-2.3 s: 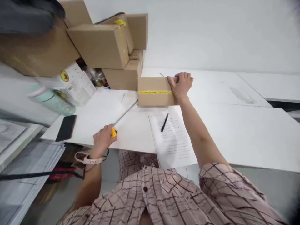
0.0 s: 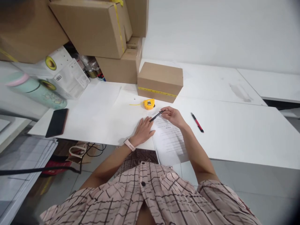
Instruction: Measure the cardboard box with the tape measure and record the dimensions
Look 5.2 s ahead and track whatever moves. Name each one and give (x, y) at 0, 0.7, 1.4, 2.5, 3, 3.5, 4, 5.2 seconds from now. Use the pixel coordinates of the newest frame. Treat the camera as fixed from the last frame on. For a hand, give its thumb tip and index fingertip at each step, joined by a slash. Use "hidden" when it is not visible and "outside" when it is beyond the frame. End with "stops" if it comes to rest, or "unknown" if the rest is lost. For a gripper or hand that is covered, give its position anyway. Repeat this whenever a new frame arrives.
black pen: (157, 116) (159, 109) stops
right hand: (162, 115)/(161, 111) (151, 107)/(152, 113) (151, 111)/(154, 114) stops

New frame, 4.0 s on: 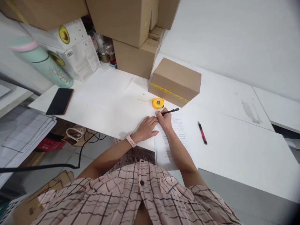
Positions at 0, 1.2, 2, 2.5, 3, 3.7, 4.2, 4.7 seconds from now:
yellow tape measure: (158, 103) (158, 103) (158, 103) (158, 103) (158, 103) (158, 103) (165, 104) (179, 88)
black pen: (168, 112) (168, 112) (168, 112) (168, 111) (169, 111) (174, 124) (173, 122) (173, 122)
left hand: (158, 131)/(159, 124) (158, 131)/(159, 123) (158, 131)/(159, 123) (158, 131)/(158, 123) (158, 131)/(159, 123) (158, 123)/(159, 118) (169, 109)/(168, 101) (188, 86)/(183, 86)
right hand: (159, 112)/(161, 115) (160, 111)/(162, 114) (160, 111)/(162, 114) (160, 112)/(162, 115) (160, 112)/(162, 115) (181, 121)/(176, 116) (186, 111)/(182, 108) (191, 92)/(193, 88)

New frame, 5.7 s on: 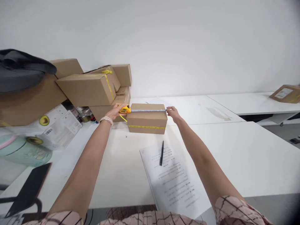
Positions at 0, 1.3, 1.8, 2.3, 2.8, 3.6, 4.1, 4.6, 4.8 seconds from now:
yellow tape measure: (125, 110) (120, 119) (120, 119) (152, 149) (149, 130) (152, 130) (153, 132) (148, 136) (128, 138)
left hand: (127, 105)/(123, 106) (123, 112)/(122, 116) (123, 112)/(123, 116) (159, 146)/(159, 146) (151, 122)/(154, 128) (153, 122)/(155, 128) (155, 124)/(156, 130) (149, 127)/(151, 130) (131, 134)/(128, 132)
right hand: (165, 110)/(167, 109) (164, 111)/(166, 112) (164, 111)/(165, 113) (158, 101)/(157, 105) (158, 114)/(160, 114) (153, 107)/(153, 108) (151, 109)/(147, 108) (154, 106)/(152, 102) (168, 110)/(166, 110)

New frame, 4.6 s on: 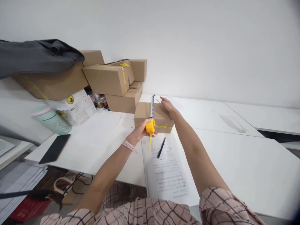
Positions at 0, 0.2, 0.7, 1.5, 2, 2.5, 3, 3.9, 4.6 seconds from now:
small cardboard box with yellow tape: (154, 117) (154, 117) (156, 114) (152, 108) (152, 109) (152, 117) stops
yellow tape measure: (150, 127) (133, 126) (132, 113) (151, 137) (152, 137) (134, 165) (138, 190) (126, 143) (123, 143)
black pen: (161, 148) (161, 148) (161, 148) (161, 148) (161, 148) (161, 148) (161, 148) (166, 150) (156, 140)
left hand: (153, 119)/(155, 123) (136, 122)/(134, 120) (133, 106)/(134, 108) (154, 133)/(154, 133) (156, 136)/(154, 132) (136, 168)/(139, 155) (142, 202)/(147, 182) (127, 146)/(127, 135) (152, 165)/(150, 152)
right hand: (163, 102)/(161, 98) (175, 108)/(174, 108) (167, 104)/(170, 105) (158, 94)/(162, 100) (157, 95)/(162, 100) (156, 108)/(162, 107) (168, 126)/(162, 132) (165, 146)/(165, 140) (152, 131)/(147, 137)

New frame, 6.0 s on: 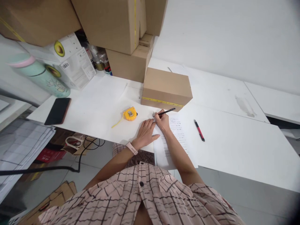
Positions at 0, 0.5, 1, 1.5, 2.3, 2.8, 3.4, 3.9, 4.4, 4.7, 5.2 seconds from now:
yellow tape measure: (131, 114) (131, 114) (131, 114) (131, 114) (131, 114) (131, 114) (131, 114) (131, 114) (131, 114) (134, 113) (158, 126)
black pen: (165, 112) (164, 114) (164, 113) (165, 113) (165, 113) (166, 113) (166, 113) (166, 113) (172, 124) (174, 130) (174, 130)
right hand: (156, 113)/(158, 116) (156, 114)/(158, 117) (156, 114)/(158, 116) (157, 113)/(158, 116) (157, 113)/(159, 116) (158, 113)/(160, 116) (158, 114)/(160, 116) (158, 114)/(160, 116) (169, 120)/(167, 118) (181, 130)/(177, 122) (165, 119)/(159, 120)

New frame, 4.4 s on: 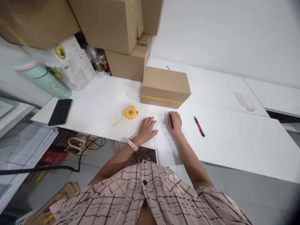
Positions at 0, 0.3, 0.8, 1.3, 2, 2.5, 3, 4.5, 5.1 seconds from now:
yellow tape measure: (131, 112) (134, 112) (158, 122) (141, 74) (134, 72) (136, 71) (141, 78) (153, 98) (140, 83)
black pen: (172, 121) (174, 127) stops
left hand: (157, 130)/(157, 122) (139, 116)/(135, 105) (161, 130)/(162, 111) (146, 72)/(140, 65) (138, 65)/(132, 61) (142, 65)/(137, 64) (149, 73)/(147, 72) (160, 93)/(156, 92) (145, 77)/(140, 76)
right hand: (169, 117)/(167, 116) (181, 126)/(176, 119) (165, 116)/(159, 117) (201, 71)/(203, 81) (186, 78)/(182, 85) (185, 79)/(183, 86) (200, 67)/(194, 75) (194, 65)/(186, 69) (188, 73)/(185, 73)

